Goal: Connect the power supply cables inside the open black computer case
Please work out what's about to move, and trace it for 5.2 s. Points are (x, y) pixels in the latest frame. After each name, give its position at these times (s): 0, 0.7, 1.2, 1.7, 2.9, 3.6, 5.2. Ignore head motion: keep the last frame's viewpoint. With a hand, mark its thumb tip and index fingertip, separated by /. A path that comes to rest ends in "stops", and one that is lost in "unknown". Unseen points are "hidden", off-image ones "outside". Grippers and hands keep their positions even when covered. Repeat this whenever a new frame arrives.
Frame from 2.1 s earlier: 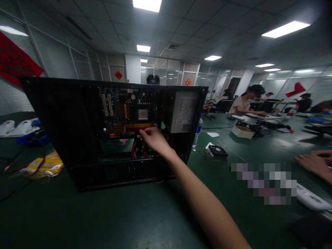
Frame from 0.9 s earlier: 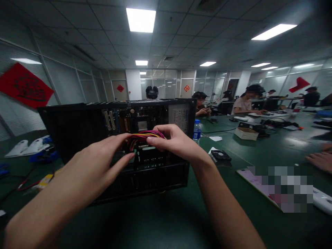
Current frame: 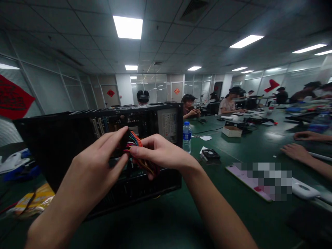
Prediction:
multicolored power cable bundle with black connector: (138, 149) (138, 143) (128, 143) (128, 144) (140, 161) (139, 161) (136, 159)
left hand: (129, 153)/(128, 128) (124, 144)/(125, 141) (116, 137)/(116, 137) (117, 134)/(120, 142) (132, 159)/(131, 165) (134, 158)/(133, 164) (130, 158)/(129, 157)
right hand: (129, 150)/(135, 163) (133, 141)/(131, 159) (123, 143)/(125, 166) (123, 140)/(121, 165) (141, 159)/(141, 159) (140, 158)/(141, 159) (137, 155)/(136, 159)

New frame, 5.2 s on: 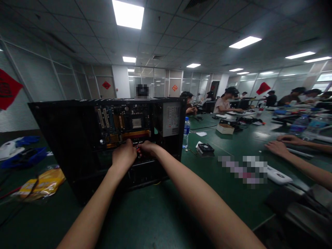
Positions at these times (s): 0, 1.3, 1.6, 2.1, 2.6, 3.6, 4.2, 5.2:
multicolored power cable bundle with black connector: (139, 150) (137, 152) (136, 152) (138, 152) (140, 153) (129, 148) (136, 150) (157, 146)
left hand: (133, 148)/(131, 148) (135, 150)/(138, 152) (135, 149)/(139, 152) (133, 145)/(133, 153) (134, 145)/(134, 152) (129, 137)/(127, 145) (133, 129)/(133, 138) (143, 132)/(145, 137)
right hand: (138, 146)/(139, 150) (136, 147)/(138, 155) (135, 147)/(138, 154) (142, 137)/(143, 146) (146, 158)/(148, 160) (123, 159)/(130, 153) (136, 159)/(142, 161) (152, 134)/(148, 137)

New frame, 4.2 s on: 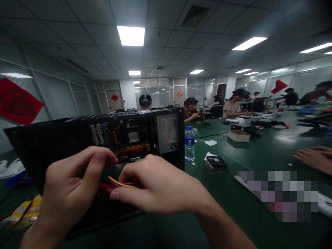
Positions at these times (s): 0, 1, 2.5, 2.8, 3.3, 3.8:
multicolored power cable bundle with black connector: (113, 183) (141, 176) (148, 192) (158, 174) (149, 175) (136, 175)
left hand: (109, 155)/(114, 163) (124, 157)/(131, 161) (145, 190)/(144, 148) (136, 181)/(134, 142) (131, 160)/(143, 160) (126, 158)/(139, 153)
right hand: (106, 201)/(123, 196) (129, 163)/(129, 164) (138, 162)/(141, 163) (157, 133)/(161, 142) (145, 141)/(151, 145) (127, 149)/(136, 152)

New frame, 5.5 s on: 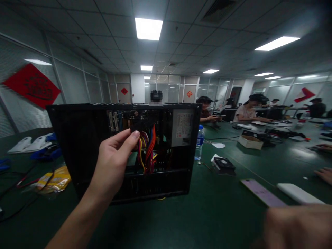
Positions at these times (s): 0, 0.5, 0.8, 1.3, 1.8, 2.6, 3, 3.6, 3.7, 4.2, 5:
multicolored power cable bundle with black connector: (147, 149) (152, 150) (157, 154) (150, 157) (141, 158) (144, 161) (144, 162) (145, 161) (144, 161) (145, 159) (143, 156)
left hand: (141, 135)/(143, 132) (146, 139)/(148, 136) (153, 142)/(154, 142) (152, 139)/(153, 140) (145, 145)/(146, 154) (141, 154)/(139, 161) stops

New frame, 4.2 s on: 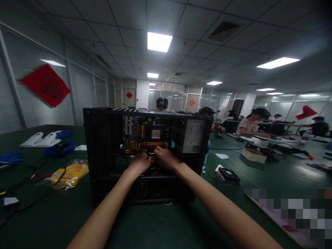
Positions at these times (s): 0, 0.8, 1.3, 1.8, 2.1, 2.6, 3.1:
left hand: (151, 156)/(149, 163) (151, 157)/(149, 162) (151, 157)/(150, 163) (152, 158)/(151, 163) (152, 157)/(149, 162) (153, 166)/(150, 162) (151, 164)/(151, 163)
right hand: (156, 157)/(155, 155) (155, 156)/(154, 155) (157, 155)/(156, 154) (156, 155)/(156, 153) (158, 158)/(157, 154) (162, 164)/(162, 165) (160, 164)/(161, 169)

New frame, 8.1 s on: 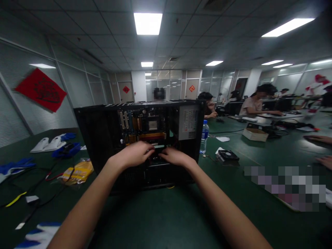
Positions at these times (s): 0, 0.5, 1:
multicolored power cable bundle with black connector: (157, 154) (147, 157) (147, 148)
left hand: (153, 153)/(155, 154) (144, 156)/(146, 160) (141, 150)/(141, 155)
right hand: (159, 156)/(160, 159) (146, 159)/(150, 161) (149, 148)/(147, 144)

